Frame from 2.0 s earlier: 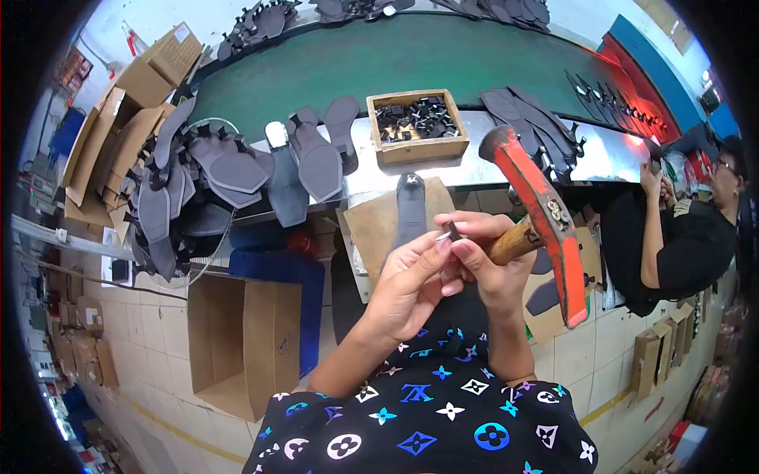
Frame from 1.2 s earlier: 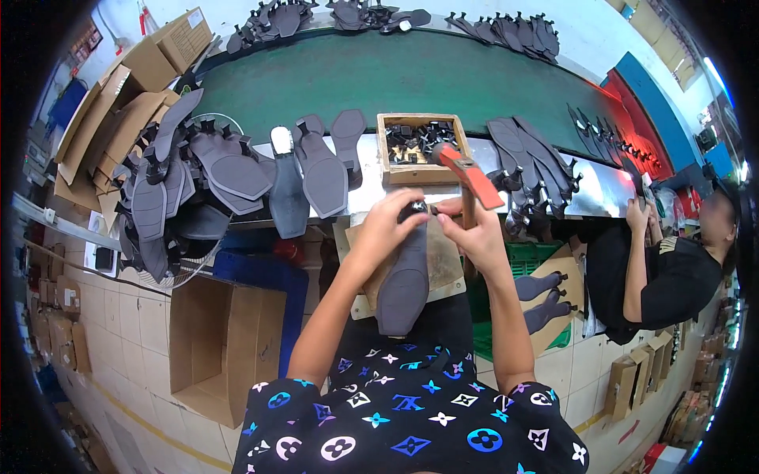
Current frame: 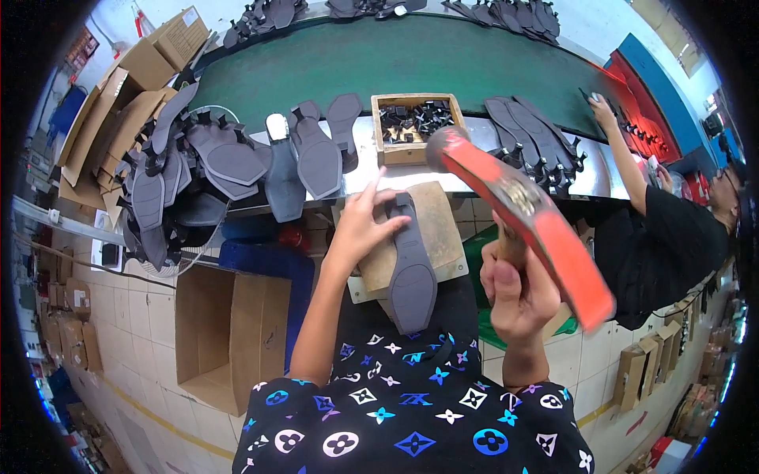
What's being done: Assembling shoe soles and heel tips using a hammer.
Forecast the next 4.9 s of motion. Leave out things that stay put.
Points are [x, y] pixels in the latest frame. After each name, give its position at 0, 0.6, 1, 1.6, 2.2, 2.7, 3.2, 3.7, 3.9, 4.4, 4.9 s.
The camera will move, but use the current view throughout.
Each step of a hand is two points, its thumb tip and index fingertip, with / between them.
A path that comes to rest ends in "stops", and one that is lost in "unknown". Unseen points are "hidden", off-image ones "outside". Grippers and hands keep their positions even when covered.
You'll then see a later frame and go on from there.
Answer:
red-headed hammer: [515, 219] [478, 214] [411, 245] [421, 251] stops
dark gray heeled shoe sole: [410, 263] [412, 272] [415, 369] [374, 407] [370, 413] [403, 385] [427, 405] [433, 400] [448, 335] [283, 144] [283, 144]
dark gray heeled shoe sole: hidden hidden hidden hidden hidden hidden hidden hidden hidden [546, 138] [495, 128]
small black heel tip: [402, 200] [404, 219] [434, 313] [455, 391] [454, 392] [436, 328] [452, 343] [455, 340] hidden hidden hidden
left hand: [408, 216]/[398, 183] [406, 234]/[411, 217] [433, 337]/[442, 347] [434, 407]/[444, 407] [424, 417]/[431, 409] [431, 356]/[429, 356] [448, 362]/[472, 358] [451, 356]/[462, 354] [435, 332]/[446, 306] [253, 148]/[234, 133] [413, 181]/[389, 123]
right hand: [462, 250]/[466, 216] [464, 244]/[463, 223] [440, 283]/[428, 253] [453, 395]/[442, 373] [446, 396]/[439, 370] [447, 345]/[411, 321] [477, 333]/[428, 336] [449, 342]/[432, 322] [497, 272]/[497, 256] [561, 167]/[566, 165] [509, 131]/[471, 114]

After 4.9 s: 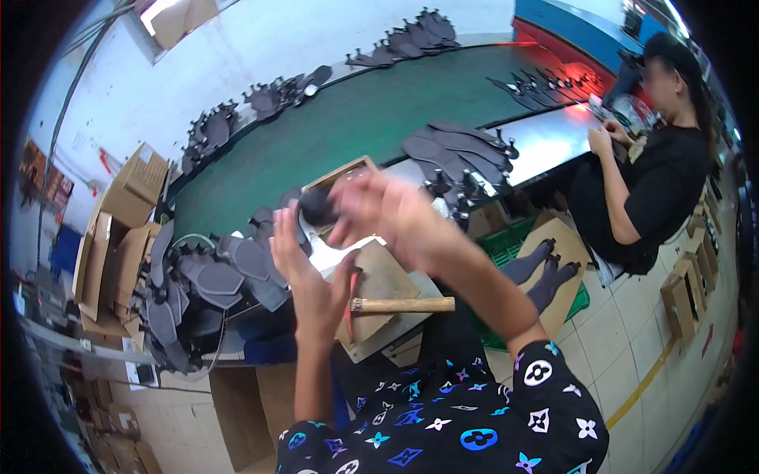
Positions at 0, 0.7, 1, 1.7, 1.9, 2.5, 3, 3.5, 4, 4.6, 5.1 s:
red-headed hammer: [382, 306] [491, 342] [488, 318] [424, 213] [413, 231] [364, 235] [348, 261] [405, 268] [389, 275] [364, 307] [374, 308]
dark gray heeled shoe sole: [326, 206] [370, 326] [370, 326] [370, 326] [370, 326] [378, 319] [379, 324] [372, 322] [375, 325] [360, 400] [353, 403]
small black heel tip: hidden hidden hidden [369, 262] [361, 287] [349, 262] [350, 272] [351, 272] [358, 271] [371, 349] [384, 357]
left hand: [325, 260]/[280, 229] [332, 255]/[314, 236] [326, 192]/[324, 188] [361, 278]/[348, 293] [367, 316]/[352, 324] [357, 277]/[349, 266] [352, 281]/[346, 268] [356, 285]/[342, 259] [366, 292]/[336, 255] [373, 370]/[380, 374] [388, 377]/[415, 362]
right hand: [353, 193]/[332, 191] [477, 354]/[484, 355] [461, 333]/[457, 327] [391, 274]/[384, 253] [368, 295]/[361, 279] [357, 266]/[355, 253] [357, 281]/[353, 266] [392, 308]/[390, 274] [392, 307]/[388, 282] [376, 329]/[364, 306] [381, 355]/[366, 363]

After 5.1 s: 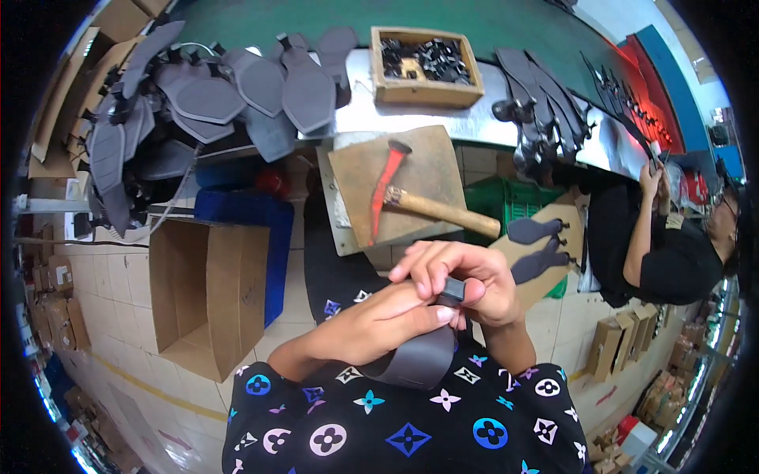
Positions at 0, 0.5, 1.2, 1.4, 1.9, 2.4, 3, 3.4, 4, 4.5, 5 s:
red-headed hammer: [415, 204] [415, 204] [415, 204] [415, 204] [415, 204] [414, 203] [509, 279] [507, 211] [553, 178] [443, 97] [402, 128]
dark gray heeled shoe sole: [421, 353] [438, 325] [334, 147] [269, 105] stops
dark gray heeled shoe sole: hidden hidden [548, 90] [548, 80] [550, 49] [354, 175] [411, 212] [411, 212] [411, 212] [399, 202] [403, 219]
small black heel tip: hidden hidden hidden hidden hidden hidden hidden hidden [473, 194] [413, 126] [406, 138]
left hand: [447, 314]/[467, 301] [467, 269]/[462, 273] [341, 122]/[340, 101] [245, 90]/[210, 64] [443, 119]/[419, 36] [306, 120]/[276, 87] [415, 71]/[409, 61] [419, 63]/[412, 58] [446, 195]/[467, 180] [400, 142]/[390, 124] [400, 155]/[392, 140]
right hand: [485, 295]/[427, 288] [463, 261]/[451, 253] [523, 121]/[537, 110] [521, 80]/[527, 80] [500, 34]/[497, 29] [434, 203]/[481, 155] [484, 288]/[485, 295] [495, 222]/[491, 212] [479, 214]/[482, 177] [423, 137]/[424, 129] [413, 153]/[414, 138]

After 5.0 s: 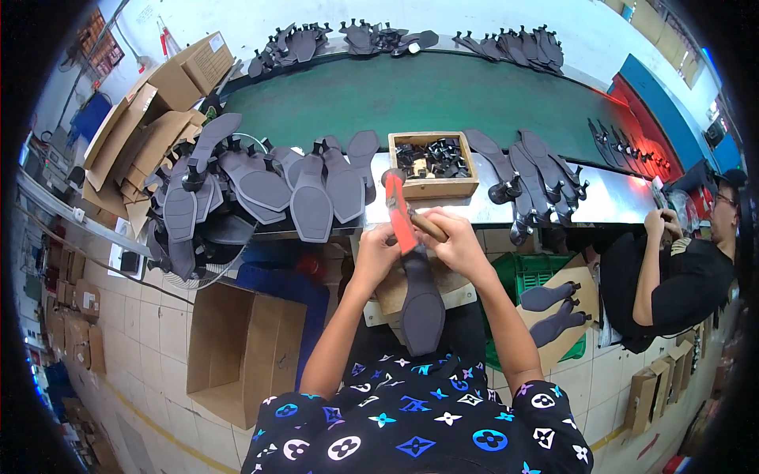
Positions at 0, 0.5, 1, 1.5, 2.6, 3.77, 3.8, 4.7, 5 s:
red-headed hammer: [413, 218] [450, 212] [530, 267] [452, 243] [434, 259] [434, 259] [434, 259] [491, 331] [504, 342]
dark gray heeled shoe sole: [420, 294] [420, 296] [424, 294] [420, 294] [448, 398] [317, 207] stops
dark gray heeled shoe sole: [493, 159] [493, 159] [493, 159] [493, 159] [493, 159] [510, 161] [510, 161] [434, 282] [449, 290]
small black heel tip: [415, 226] [413, 234] [416, 233] hidden [459, 337] hidden hidden hidden hidden
left hand: [413, 240]/[406, 229] [411, 244]/[410, 228] [419, 256]/[391, 203] [414, 248]/[406, 228] [455, 353]/[464, 349] [300, 198]/[281, 172] [306, 195]/[284, 168] [392, 258]/[375, 231] [419, 168]/[417, 159]
right hand: [421, 238]/[421, 225] [450, 252]/[449, 234] [476, 288]/[481, 268] [458, 273]/[461, 266] [464, 337]/[439, 326] [519, 169]/[521, 165] [518, 164]/[521, 161] [483, 339]/[493, 348] [487, 350]/[490, 356]

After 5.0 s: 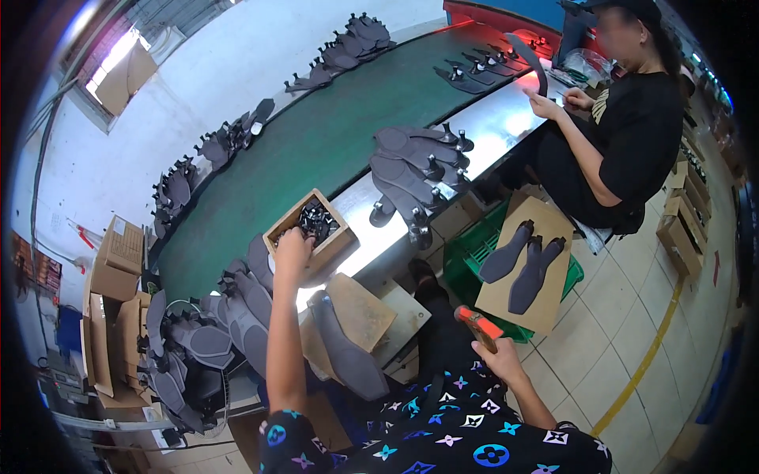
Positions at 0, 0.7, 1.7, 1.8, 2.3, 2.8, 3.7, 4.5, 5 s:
red-headed hammer: [483, 332] [413, 267] [337, 272] [337, 284] [327, 312] [339, 317] [361, 301] [359, 329] [359, 329]
dark gray heeled shoe sole: [343, 348] [343, 348] [373, 350] [378, 352] [382, 354] [378, 351] [381, 365] [389, 442] [413, 421]
small black heel tip: hidden [341, 288] [340, 292] [339, 298] [342, 299] [345, 299] [363, 324] [392, 397] hidden
left hand: [309, 242]/[303, 236] [318, 314]/[316, 306] [340, 310]/[329, 300] [342, 314]/[330, 303] [339, 320]/[331, 311] [336, 320]/[334, 307] [351, 346]/[347, 332] [374, 416]/[401, 401] [392, 388]/[407, 373]
right hand: [473, 348]/[481, 349] [380, 315]/[365, 294] [335, 305]/[334, 295] [335, 308]/[333, 297] [339, 319]/[331, 309] [354, 336]/[346, 317] [368, 327]/[358, 310] [362, 400]/[349, 401] [382, 379]/[372, 380]

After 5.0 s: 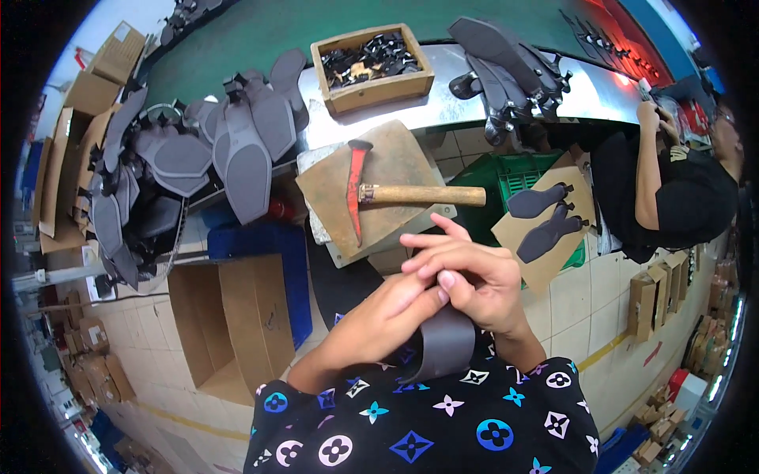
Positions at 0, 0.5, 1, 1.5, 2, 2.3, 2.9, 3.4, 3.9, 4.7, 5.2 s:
red-headed hammer: [395, 194] [395, 194] [395, 194] [440, 213] [505, 244] [496, 163] [499, 114] [521, 156] [447, 130] [367, 155] [426, 150]
dark gray heeled shoe sole: [444, 341] [318, 195] [233, 147] stops
dark gray heeled shoe sole: [500, 55] [505, 52] [406, 57] [360, 212] [366, 221] [366, 221] [366, 221] [366, 221] [366, 221] [393, 232] [390, 226]
small black heel tip: hidden hidden hidden hidden hidden hidden hidden [435, 190] [397, 154] [373, 154] [362, 155]
left hand: [444, 292]/[454, 276] [300, 181]/[297, 152] [313, 113]/[288, 61] [341, 216]/[332, 196] [340, 70]/[334, 66] [349, 78]/[338, 74] [358, 60]/[341, 32] [419, 213]/[404, 209] [379, 170]/[341, 133] [361, 171]/[359, 153] [364, 167]/[341, 130]
right hand: [443, 276]/[424, 272] [518, 90]/[531, 77] [476, 43]/[464, 37] [455, 234]/[468, 225] [489, 248]/[484, 250] [476, 169]/[469, 168] [470, 124]/[459, 118] [453, 196]/[443, 176] [405, 169]/[401, 151] [382, 168]/[373, 149] [417, 188]/[424, 174]

